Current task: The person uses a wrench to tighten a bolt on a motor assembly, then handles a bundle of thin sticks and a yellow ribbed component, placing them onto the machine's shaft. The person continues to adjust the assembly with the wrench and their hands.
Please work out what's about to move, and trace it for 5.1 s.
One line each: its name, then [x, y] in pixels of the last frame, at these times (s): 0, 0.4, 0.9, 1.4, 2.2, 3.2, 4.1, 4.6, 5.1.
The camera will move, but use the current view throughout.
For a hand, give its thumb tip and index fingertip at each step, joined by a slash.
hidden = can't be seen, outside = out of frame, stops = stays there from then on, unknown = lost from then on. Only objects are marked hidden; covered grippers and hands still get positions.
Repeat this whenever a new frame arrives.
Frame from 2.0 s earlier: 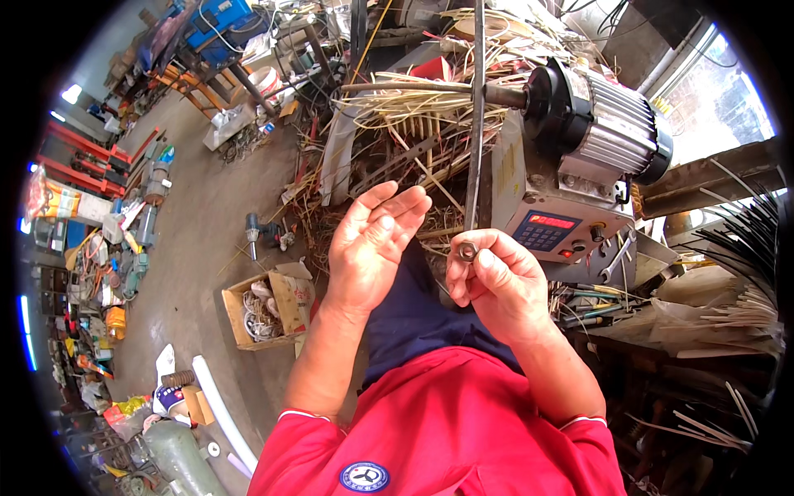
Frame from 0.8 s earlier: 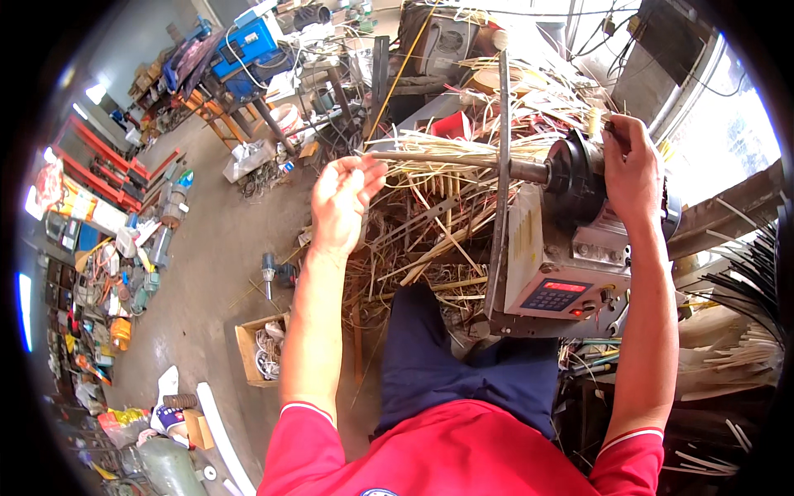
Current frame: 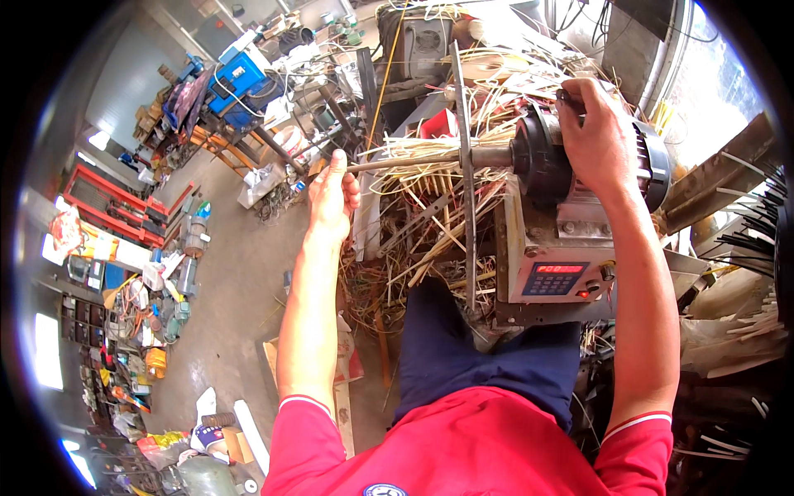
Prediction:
dark hex nut: [561, 94] [561, 95] [562, 94] [563, 94] [560, 93] [564, 103] [541, 94] hidden hidden
left hand: [336, 152]/[348, 173] [338, 153]/[350, 171] [341, 171]/[345, 159] [329, 165]/[337, 151] [352, 148]/[346, 165] [373, 151]/[366, 161] [348, 155]/[338, 161] [353, 163]/[349, 162] [354, 153]/[349, 152]
right hand: [563, 101]/[569, 88] [562, 101]/[568, 88] [564, 100]/[570, 88] [566, 100]/[572, 88] [566, 103]/[572, 91] [572, 115]/[577, 106] [550, 115]/[556, 106] [551, 115]/[558, 109] [552, 106]/[564, 102]

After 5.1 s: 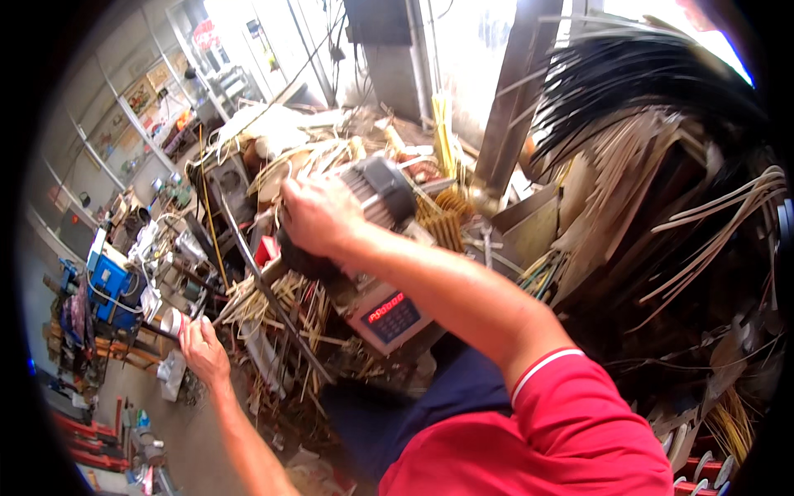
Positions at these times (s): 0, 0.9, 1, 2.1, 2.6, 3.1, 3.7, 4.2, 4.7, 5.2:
left hand: [204, 320]/[202, 321] [209, 307]/[206, 311] [204, 309]/[202, 314] [205, 304]/[204, 311] [219, 311]/[214, 315] [231, 320]/[216, 310] [238, 314]/[224, 311] [235, 303]/[226, 306] [237, 298]/[229, 304] [229, 298]/[226, 308]
right hand: [288, 207]/[296, 197] [290, 195]/[295, 187] [289, 196]/[293, 188] [286, 193]/[289, 181] [291, 199]/[298, 185] [293, 203]/[299, 189] [305, 207]/[302, 193] stops

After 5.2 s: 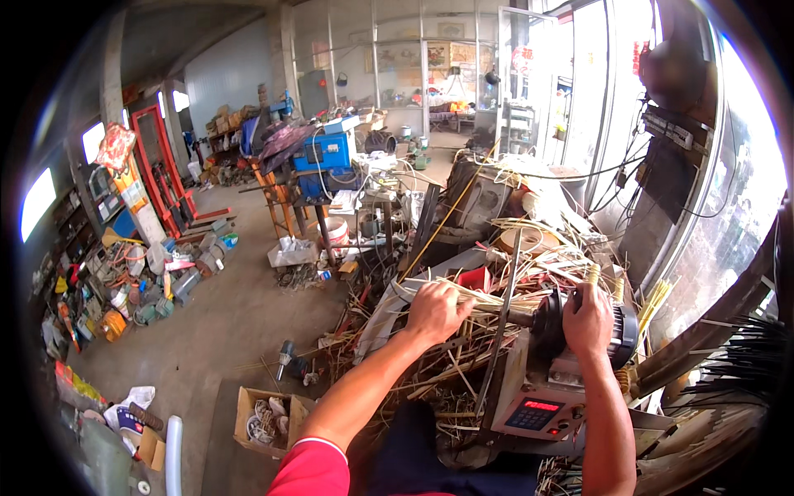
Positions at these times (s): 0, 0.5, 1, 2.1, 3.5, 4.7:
left hand: [468, 293]/[454, 294] [461, 310]/[456, 292] [458, 308]/[458, 294] [469, 303]/[465, 296] [472, 295]/[469, 292] [461, 275]/[470, 288]

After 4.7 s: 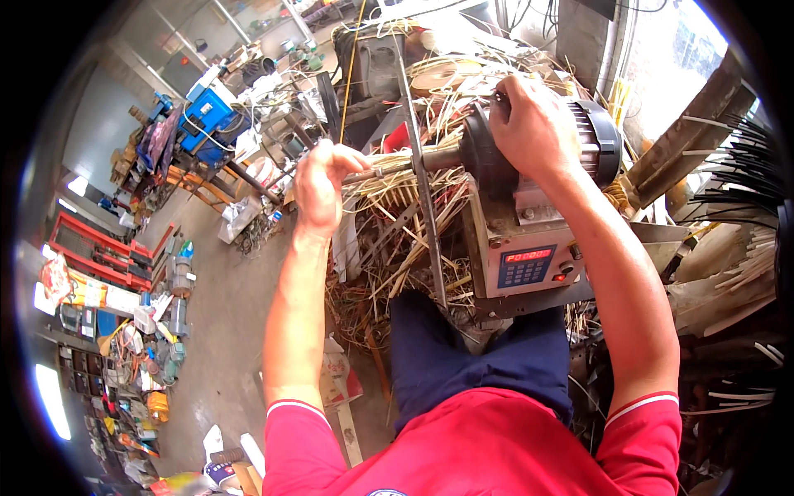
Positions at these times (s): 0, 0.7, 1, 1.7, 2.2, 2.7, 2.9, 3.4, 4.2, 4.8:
left hand: [343, 148]/[366, 156] [381, 152]/[385, 168] [384, 149]/[384, 165] [393, 159]/[384, 167] [397, 178]/[391, 158] [398, 175]/[391, 150] [397, 177]/[390, 154] [394, 176]/[394, 156] [393, 183]/[398, 158] [387, 181]/[391, 161]

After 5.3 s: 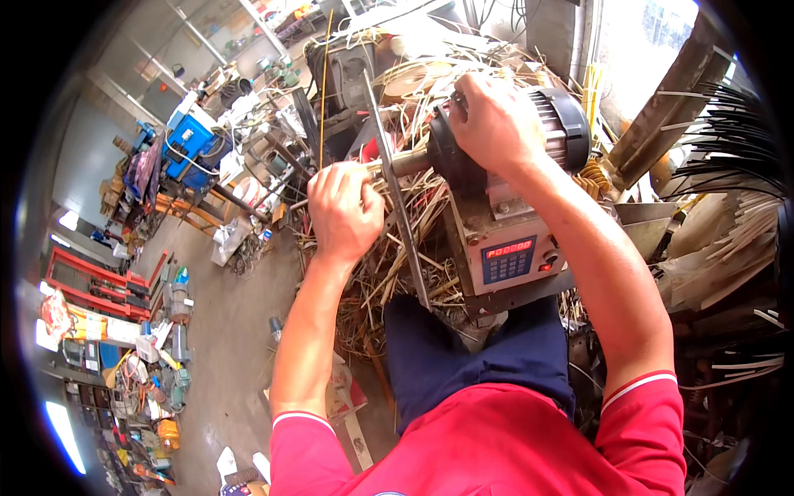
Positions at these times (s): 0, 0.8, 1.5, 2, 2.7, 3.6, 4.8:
dark hex nut: [455, 97] [457, 98] [457, 97] [459, 98] [529, 253] hidden hidden
silver wrench: hidden hidden hidden hidden [617, 247] [605, 244] [343, 224]
left hand: [366, 188]/[367, 166] [379, 183]/[374, 171] [380, 173]/[371, 165] [364, 180]/[382, 193] [356, 163]/[370, 163] [360, 176]/[370, 174] [364, 256]/[375, 245]
right hand: [456, 105]/[467, 93] [457, 105]/[469, 96] [457, 103]/[467, 91] [457, 102]/[465, 89] [528, 256]/[539, 244] [593, 262]/[602, 259] [440, 294]/[444, 261]

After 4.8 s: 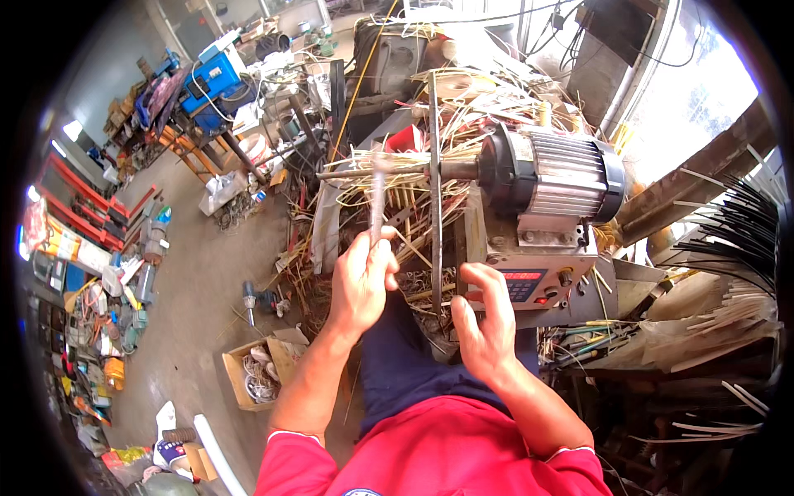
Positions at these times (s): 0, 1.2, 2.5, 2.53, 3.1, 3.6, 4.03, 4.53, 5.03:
silver wrench: [377, 208] [416, 209] [402, 210] [404, 209] [410, 206] [412, 206] [415, 201] [415, 197] hidden
left hand: [387, 246]/[397, 238] [411, 245]/[412, 232] [408, 238]/[414, 233] [409, 237]/[416, 232] [405, 233]/[416, 227] [413, 231]/[421, 227] [421, 222]/[417, 219] [423, 209]/[420, 210] [421, 200]/[413, 211]
right hand: [454, 303]/[466, 271] [427, 295]/[438, 268] [425, 283]/[427, 262] [425, 283]/[426, 262] [420, 284]/[422, 264] [430, 263]/[420, 265] [433, 256]/[424, 263] [433, 249]/[425, 259] [425, 251]/[414, 260]

